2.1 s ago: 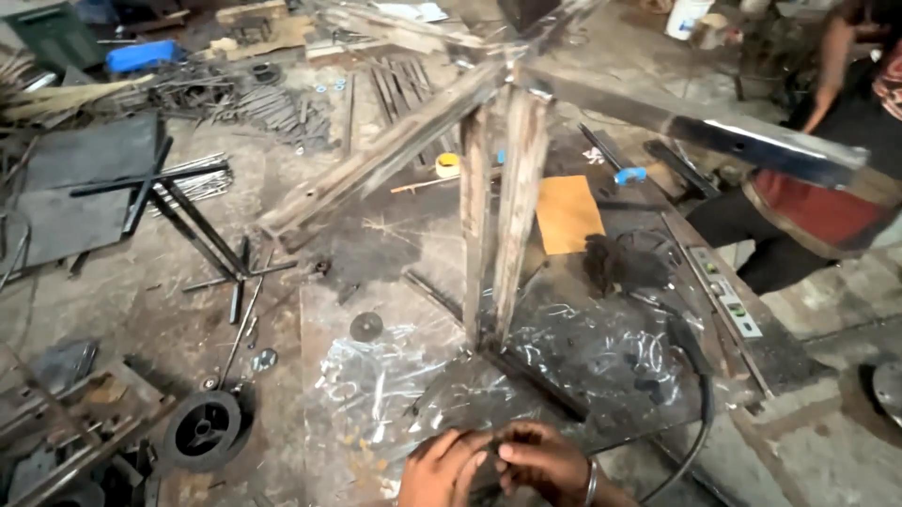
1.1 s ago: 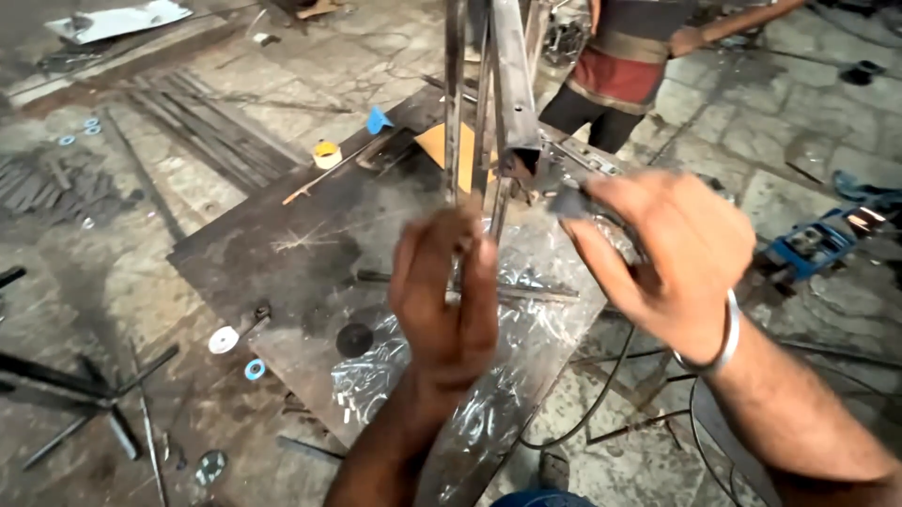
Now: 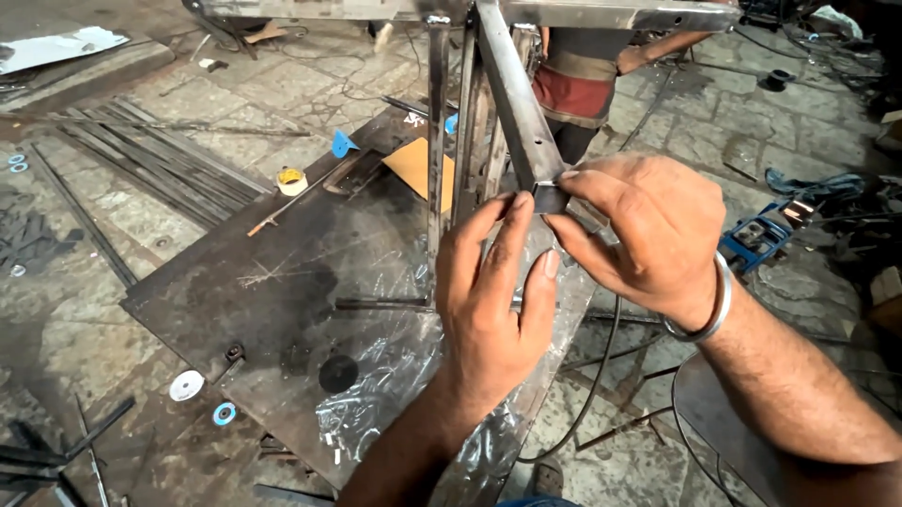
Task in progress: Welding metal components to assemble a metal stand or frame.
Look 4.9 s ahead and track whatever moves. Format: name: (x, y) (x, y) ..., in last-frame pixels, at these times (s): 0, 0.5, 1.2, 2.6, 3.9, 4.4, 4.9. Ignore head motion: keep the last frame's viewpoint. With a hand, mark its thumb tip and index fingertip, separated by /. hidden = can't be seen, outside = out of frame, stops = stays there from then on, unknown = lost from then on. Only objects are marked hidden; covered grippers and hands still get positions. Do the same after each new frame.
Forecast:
MIG welding torch: (604, 221) (604, 221) (604, 221) (604, 221) (604, 221) (589, 238) (605, 228)
small square metal end cap: (550, 199) (542, 200) (550, 198) (559, 219) hidden hidden hidden
left hand: (548, 258)/(524, 199) (540, 254)/(517, 200) (546, 215)/(525, 189) (551, 227)/(527, 212) unknown
right hand: (550, 210)/(572, 179) (542, 212)/(564, 180) (546, 212)/(573, 179) (578, 236)/(590, 203) (610, 301)/(614, 291) (590, 266)/(603, 257) (611, 263)/(613, 258)

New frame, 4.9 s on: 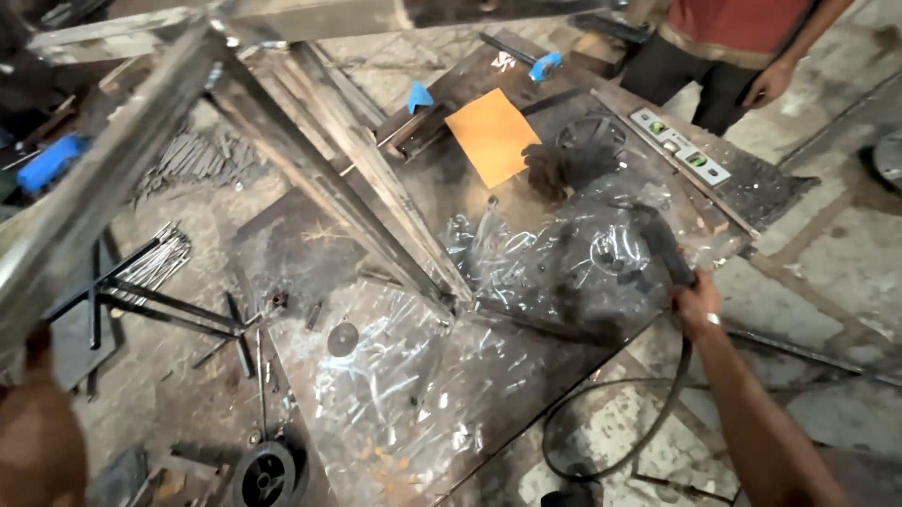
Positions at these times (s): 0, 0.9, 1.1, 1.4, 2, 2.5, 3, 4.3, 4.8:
MIG welding torch: (660, 239) outside outside outside outside outside outside outside outside
small square metal end cap: hidden (166, 270) (166, 271) (171, 273) (172, 278) hidden hidden (178, 288) hidden
left hand: (48, 362)/outside (70, 335)/outside (71, 334)/outside (79, 334)/outside (73, 345)/outside (87, 337)/outside (97, 342)/outside (84, 352)/outside (102, 348)/outside
right hand: (669, 288)/(678, 279) outside/(461, 489) outside/(403, 479) outside/(380, 457) outside/(381, 467) outside/(379, 459) outside/(402, 457) outside/(402, 494) outside/(391, 491)

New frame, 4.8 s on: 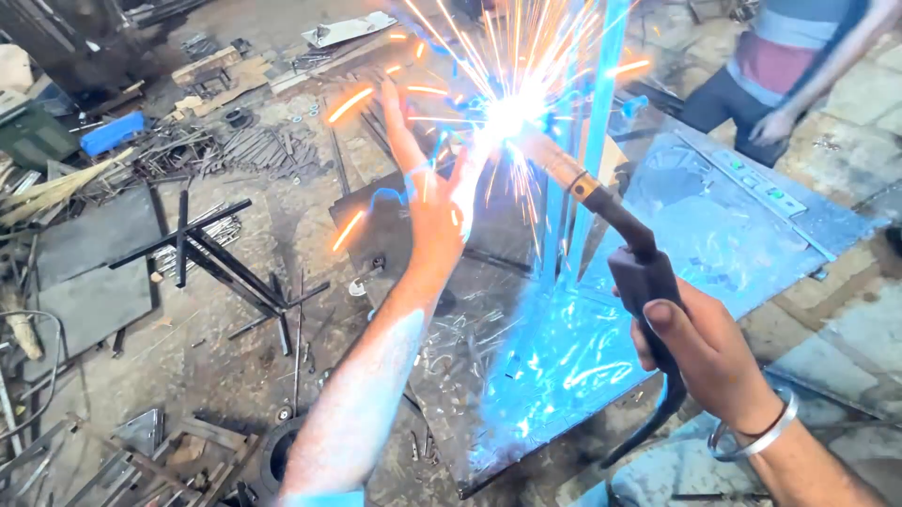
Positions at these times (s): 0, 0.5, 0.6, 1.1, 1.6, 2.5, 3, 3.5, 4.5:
MIG welding torch: (640, 263) (631, 260) (635, 263) (675, 288) (696, 331) (643, 303) (530, 331) (488, 322) (435, 212)
small square metal end cap: hidden hidden hidden (498, 127) (475, 132) (464, 108) stops
left hand: (486, 144)/(389, 88) (476, 145)/(383, 90) (479, 145)/(384, 89) (480, 140)/(390, 91) (469, 142)/(403, 102) (461, 169)/(420, 148) (439, 315)/(445, 289) (391, 297)/(421, 273) (338, 210)/(403, 191)
right hand: (657, 302)/(628, 305) (652, 304)/(618, 289) (651, 302)/(624, 301) (691, 334)/(649, 316) (708, 369)/(679, 361) (656, 343)/(605, 318) (499, 368)/(506, 345) (445, 343)/(490, 323) (402, 224)/(437, 229)

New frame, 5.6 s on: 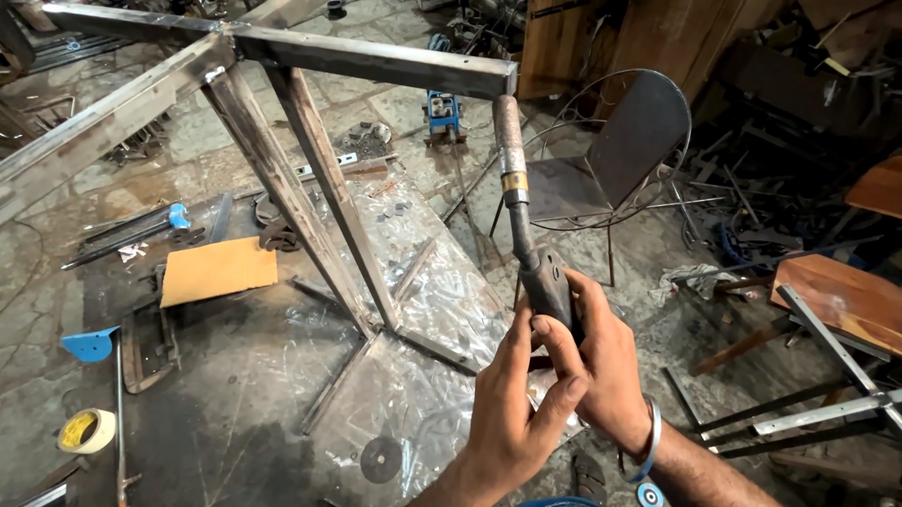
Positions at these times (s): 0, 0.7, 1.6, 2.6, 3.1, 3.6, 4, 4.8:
MIG welding torch: (540, 268) (536, 256) (541, 253) (680, 342) (649, 239) (629, 172) (577, 105) (444, 162)
left hand: (578, 383)/(527, 297) (575, 368)/(522, 287) (561, 418)/(514, 338) (605, 395)/(550, 360) (591, 327)/(532, 310) (572, 267)/(532, 264) (578, 275)/(542, 285) (507, 225)/(484, 246)
right hand: (542, 320)/(561, 272) (538, 308)/(551, 266) (540, 303)/(562, 258) (683, 367)/(669, 348) unknown

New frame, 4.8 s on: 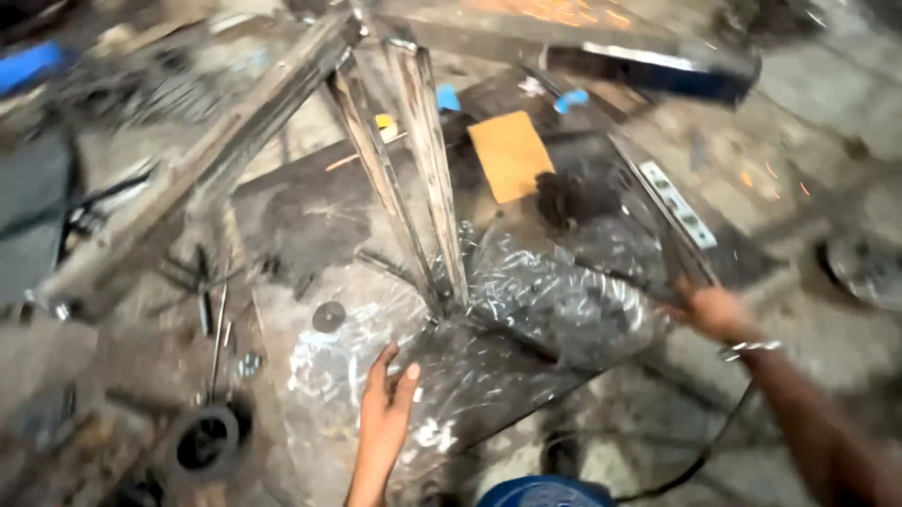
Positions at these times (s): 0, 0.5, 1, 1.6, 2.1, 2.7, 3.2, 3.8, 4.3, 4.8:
steel tube stand with cross ends: (411, 176) (411, 176) (411, 176) (399, 159) (403, 146) (424, 112) (316, 74) (325, 155) (394, 178) (386, 204)
MIG welding torch: (651, 290) (632, 277) (646, 283) (620, 297) stops
left hand: (417, 365)/(395, 338) (522, 312)/(485, 283) (576, 288)/(540, 255) (435, 307)/(456, 307) (418, 299)/(448, 259) (385, 286)/(411, 241) (143, 232)/(186, 194) (282, 146)/(291, 169) (391, 189)/(392, 198) (412, 202)/(406, 204)
right hand: (660, 308)/(674, 279) (643, 293)/(648, 270) (655, 293)/(673, 268) (425, 327)/(426, 310) (366, 255)/(368, 247) (400, 252)/(387, 235) (287, 140)/(301, 80) (385, 218)/(397, 208) (427, 246)/(434, 254) (434, 278)/(450, 262)

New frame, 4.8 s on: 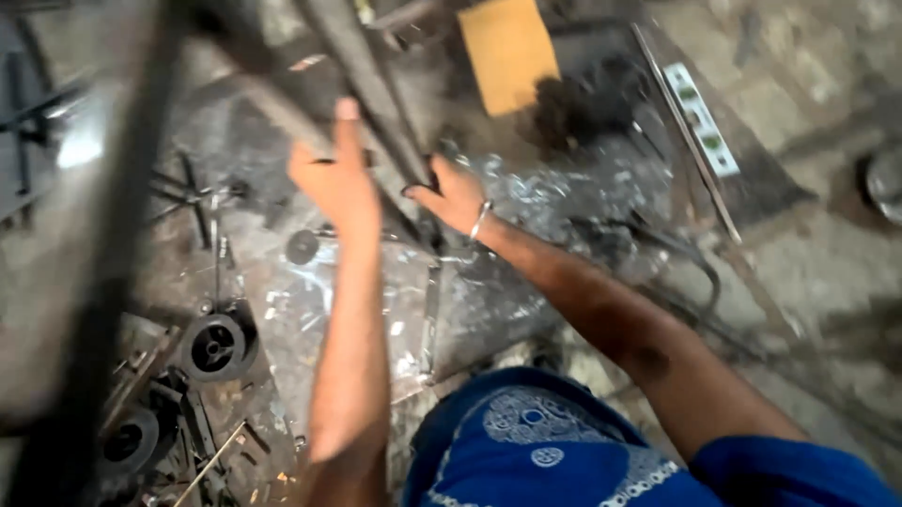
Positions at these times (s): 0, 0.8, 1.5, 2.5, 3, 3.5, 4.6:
steel tube stand with cross ends: (338, 99) (374, 138) stops
small square metal end cap: hidden hidden hidden (411, 368) (349, 403) (259, 459) outside
left hand: (343, 103)/(343, 105) (469, 294)/(444, 282) (472, 301)/(449, 287) (405, 367)/(407, 367) (346, 387)/(361, 388) (254, 459)/(267, 448) outside
right hand: (408, 192)/(428, 171) (629, 217)/(630, 219) (598, 220)/(602, 217) (420, 367)/(423, 371) (340, 431)/(337, 416) (268, 471)/(254, 462) outside

